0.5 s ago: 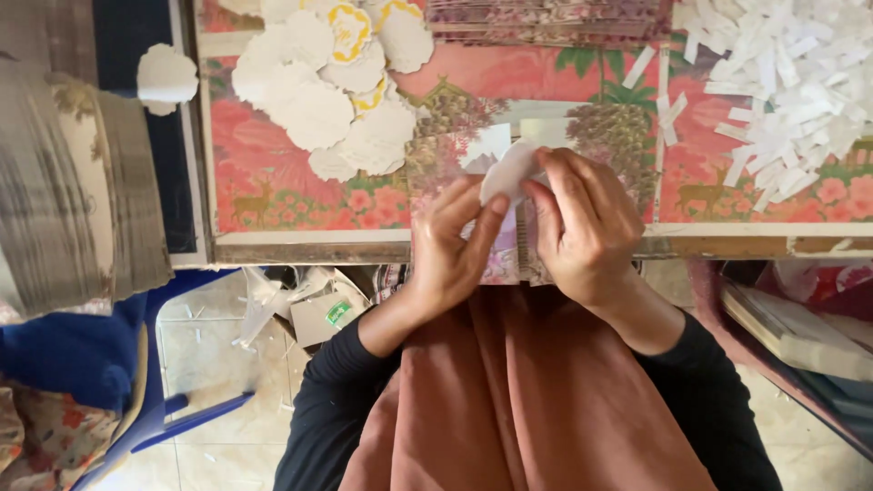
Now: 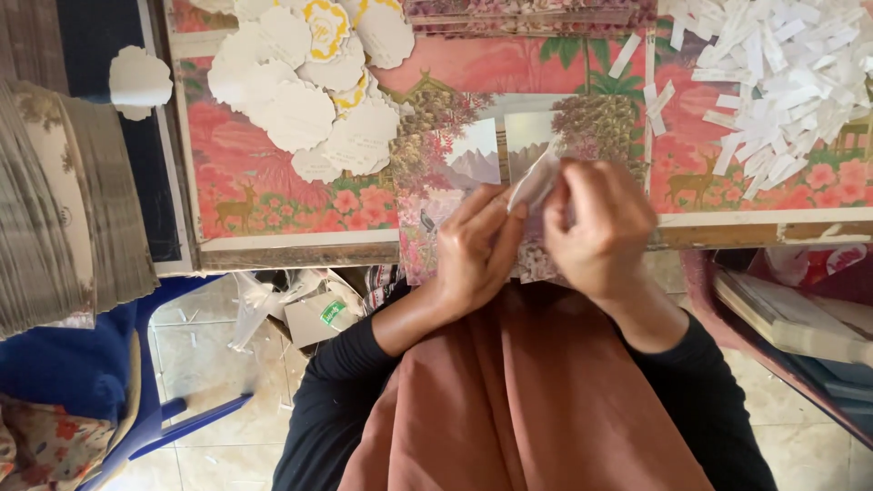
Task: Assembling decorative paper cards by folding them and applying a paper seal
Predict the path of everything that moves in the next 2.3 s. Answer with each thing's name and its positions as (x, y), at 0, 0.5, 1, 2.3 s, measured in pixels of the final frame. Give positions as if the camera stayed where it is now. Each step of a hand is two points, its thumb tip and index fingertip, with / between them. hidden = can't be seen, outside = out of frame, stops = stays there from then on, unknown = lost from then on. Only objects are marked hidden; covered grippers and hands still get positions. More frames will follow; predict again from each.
white and gold scalloped paper seal: (535, 180) (525, 169) (507, 190) (509, 192)
pink floral paper card: (529, 12) (529, 12) hidden (494, 11)
left hand: (521, 208)/(528, 197) (514, 210)/(519, 187) (489, 195)/(475, 210) (343, 105)/(309, 80)
right hand: (567, 174)/(562, 170) (531, 193)/(545, 177) (529, 189)/(535, 164) outside

